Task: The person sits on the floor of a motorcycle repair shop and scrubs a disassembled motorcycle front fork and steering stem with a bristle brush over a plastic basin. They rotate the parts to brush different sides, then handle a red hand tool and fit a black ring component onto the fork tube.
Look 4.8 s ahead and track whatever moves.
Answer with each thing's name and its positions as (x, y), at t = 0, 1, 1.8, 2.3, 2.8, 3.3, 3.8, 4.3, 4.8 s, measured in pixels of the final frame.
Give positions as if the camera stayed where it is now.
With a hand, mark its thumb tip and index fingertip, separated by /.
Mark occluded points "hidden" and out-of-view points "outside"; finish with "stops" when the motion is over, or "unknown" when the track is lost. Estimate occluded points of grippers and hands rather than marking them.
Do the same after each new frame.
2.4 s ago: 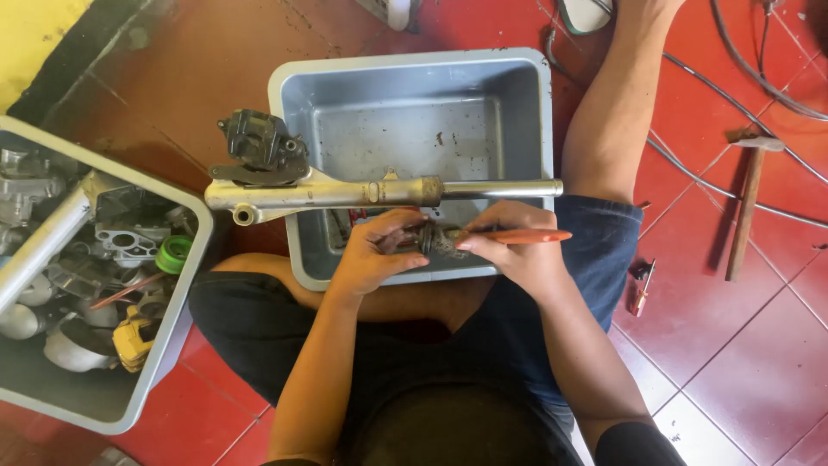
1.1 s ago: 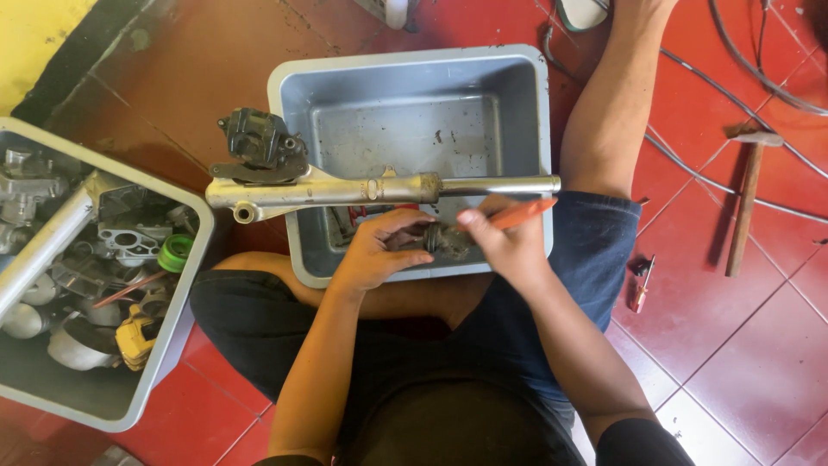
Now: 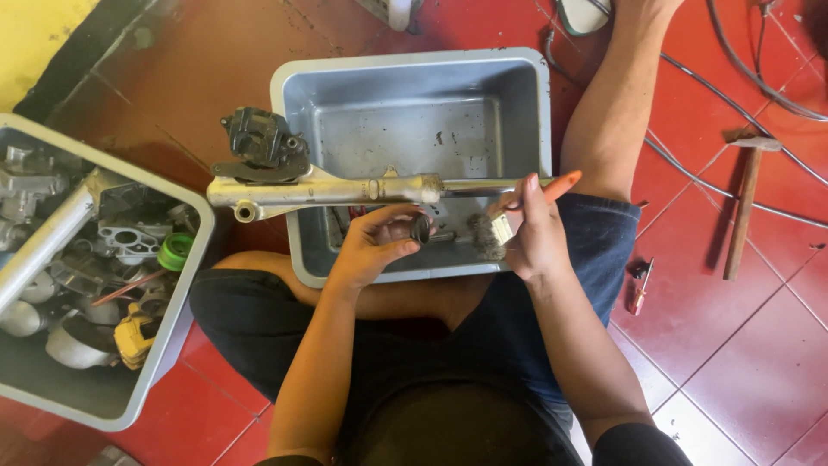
orange-handled bristle brush: (521, 211) (476, 274) (488, 229) (501, 217) (479, 249) (499, 218) (476, 283) (500, 216) (489, 254)
black ring seal: (419, 229) (426, 234) (435, 236) (437, 238) (434, 236) (440, 243) (436, 235) (437, 245) (433, 227)
left hand: (423, 249)/(421, 212) (427, 253)/(425, 221) (440, 260)/(433, 223) (437, 262)/(432, 217) (434, 253)/(433, 218) (443, 259)/(444, 222) (439, 252)/(435, 217) (446, 262)/(439, 234) (431, 244)/(427, 203)
right hand: (537, 174)/(518, 209) (429, 272)/(446, 255) (451, 226)/(466, 226) (487, 201)/(478, 224) (442, 248)/(453, 238) (481, 203)/(475, 229) (432, 275)/(449, 257) (490, 192)/(479, 221) (451, 261)/(461, 238)

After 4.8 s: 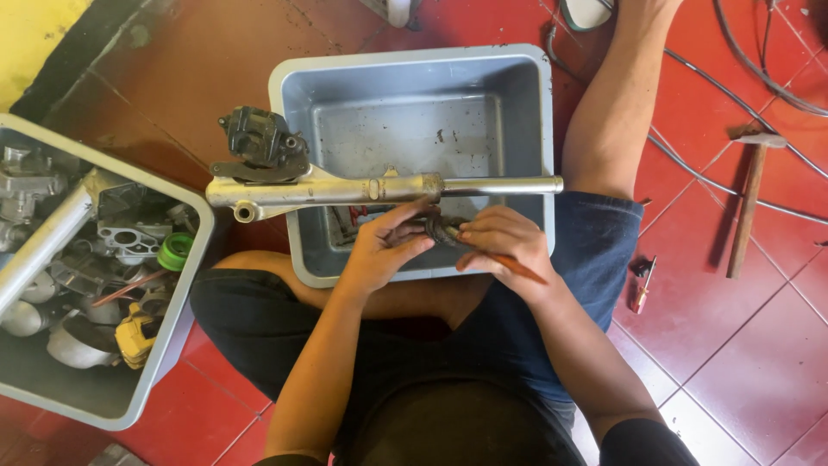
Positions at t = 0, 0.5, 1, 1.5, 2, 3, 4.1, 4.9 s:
orange-handled bristle brush: (489, 254) (474, 249) (500, 224) (542, 211) (527, 202) (495, 199) (471, 203) (472, 208)
black ring seal: (433, 227) (436, 237) (439, 236) (411, 233) (395, 224) (384, 216) stops
left hand: (431, 243)/(427, 202) (443, 259)/(440, 222) (442, 257)/(437, 220) (399, 249)/(408, 212) (379, 237)/(395, 205) (365, 222)/(388, 202) (361, 223)/(391, 206) (365, 218)/(394, 207)
right hand: (452, 261)/(462, 238) (434, 248)/(451, 244) (469, 220)/(475, 227) (568, 182)/(527, 206) (528, 182)/(522, 200) (477, 192)/(479, 204) (449, 198)/(459, 197) (454, 200)/(464, 204)

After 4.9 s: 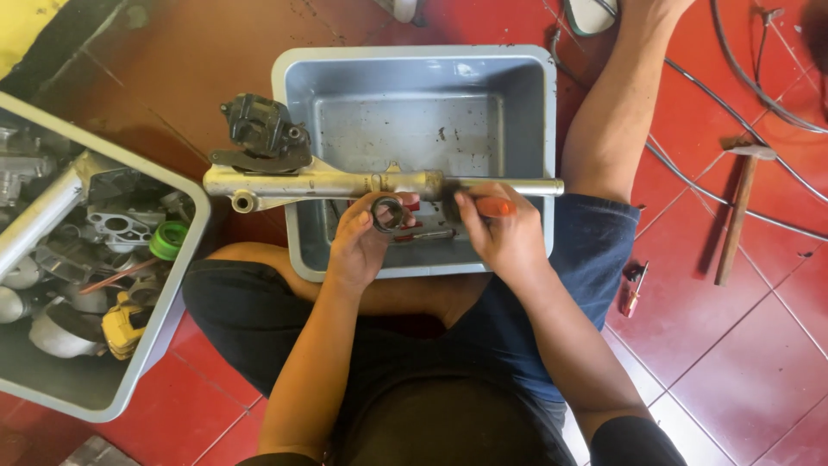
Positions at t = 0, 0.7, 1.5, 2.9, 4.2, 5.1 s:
orange-handled bristle brush: (476, 205) (468, 243) (473, 228) (481, 220) (476, 228) (481, 236)
black ring seal: (387, 212) (418, 227) (436, 243) (431, 219) (425, 218) (418, 209)
left hand: (367, 212)/(396, 201) (418, 245)/(416, 205) (440, 266)/(442, 224) (433, 232)/(427, 199) (431, 232)/(417, 204) (415, 220)/(407, 196)
right hand: (458, 196)/(468, 200) (444, 249)/(452, 237) (485, 207)/(476, 219) (468, 249)/(466, 211) (466, 226)/(473, 227) (468, 237)/(466, 220)

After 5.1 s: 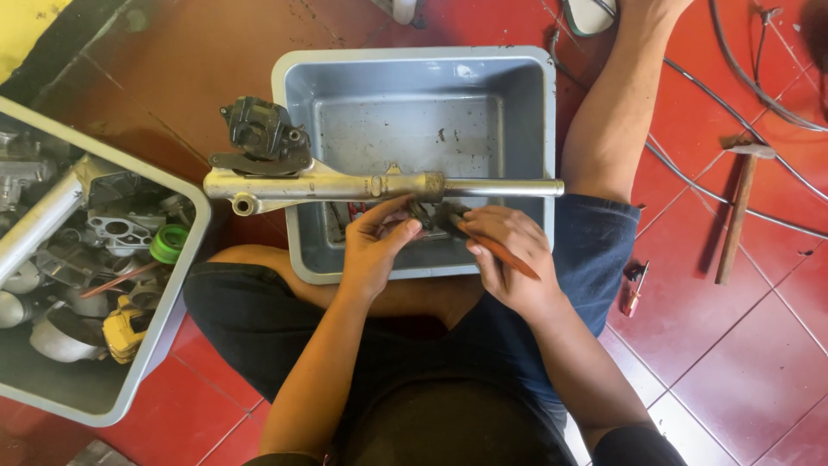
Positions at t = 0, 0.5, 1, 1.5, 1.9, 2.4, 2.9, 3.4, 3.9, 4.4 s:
orange-handled bristle brush: (483, 241) (473, 245) (476, 242) (473, 256) (470, 252) (463, 271) (456, 272) (467, 258) (468, 265) (455, 274)
black ring seal: (419, 212) (422, 216) (422, 215) (420, 219) (421, 217) (413, 221) (410, 220) (409, 220) (404, 223) (404, 225)
left hand: (416, 223)/(408, 199) (418, 221)/(414, 204) (407, 213)/(418, 214) (406, 206)/(417, 210) (408, 210)/(416, 195) (394, 208)/(418, 201) (388, 204)/(411, 200) (391, 199)/(415, 219) (388, 202)/(402, 213) (388, 204)/(399, 204)
right hand: (470, 241)/(467, 224) (458, 244)/(458, 228) (467, 241)/(466, 229) (453, 254)/(454, 233) (454, 246)/(452, 233) (443, 259)/(442, 245) (437, 258)/(434, 244) (450, 249)/(449, 231) (445, 255)/(445, 238) (437, 264)/(432, 247)

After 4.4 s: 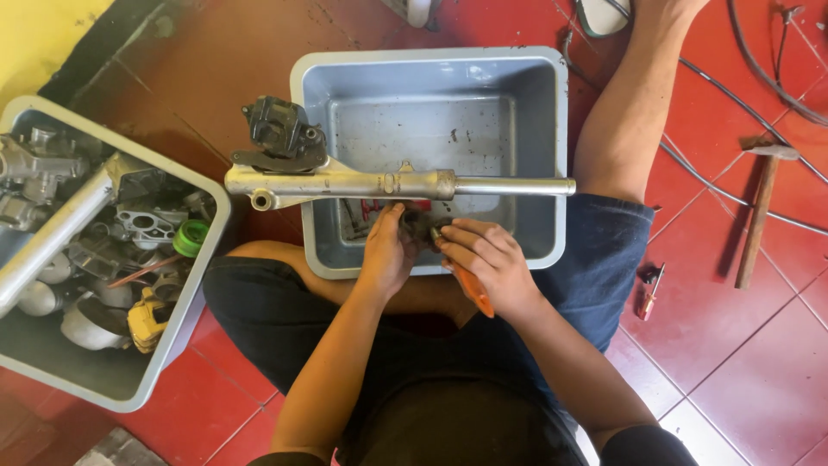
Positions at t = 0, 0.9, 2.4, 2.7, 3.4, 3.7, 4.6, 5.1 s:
orange-handled bristle brush: (459, 269) (473, 258) (478, 250) (468, 251) (492, 233) (470, 239) (472, 226) (460, 237)
black ring seal: (413, 224) (417, 217) (424, 219) (413, 221) (418, 229) (421, 231) (409, 232) (419, 241)
left hand: (398, 203)/(408, 204) (424, 218)/(419, 206) (410, 198)/(435, 214) (395, 198)/(423, 216) (404, 200)/(423, 249) (406, 200)/(415, 248) (393, 193)/(419, 253) (403, 204)/(443, 227)
right hand: (442, 259)/(438, 242) (454, 244)/(454, 233) (463, 248)/(462, 229) (451, 248)/(449, 232) (479, 230)/(476, 231) (462, 236)/(467, 240) (458, 232)/(466, 240) (425, 255)/(426, 225)

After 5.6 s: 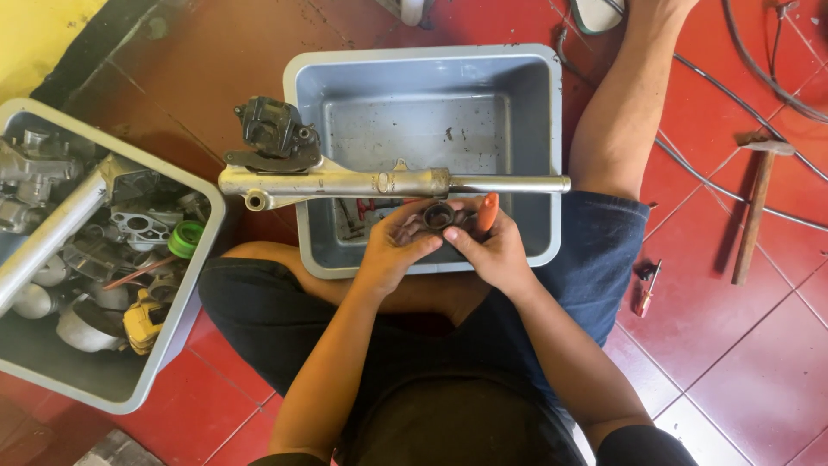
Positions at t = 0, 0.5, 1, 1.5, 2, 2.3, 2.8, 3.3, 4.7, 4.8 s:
orange-handled bristle brush: (483, 219) (514, 217) (501, 230) (485, 245) (511, 222) (498, 238) (509, 235) (494, 256) (477, 287) (477, 283)
black ring seal: (439, 216) (423, 222) (436, 226) (445, 238) (450, 240) (450, 241) (441, 238) (434, 234) (446, 237) (445, 238)
left hand: (443, 245)/(433, 204) (437, 244)/(414, 208) (444, 251)/(430, 211) (451, 261)/(439, 229) (456, 268)/(448, 230) (455, 268)/(447, 231) (443, 255)/(440, 233) (438, 253)/(425, 234) (441, 244)/(439, 229) (446, 253)/(443, 232)
right hand: (445, 233)/(449, 208) (519, 200)/(481, 202) (469, 228)/(477, 217) (454, 247)/(472, 253) (502, 210)/(484, 235) (469, 232)/(473, 243) (490, 228)/(483, 249) (465, 266)/(473, 242) (438, 275)/(459, 259) (438, 275)/(459, 258)

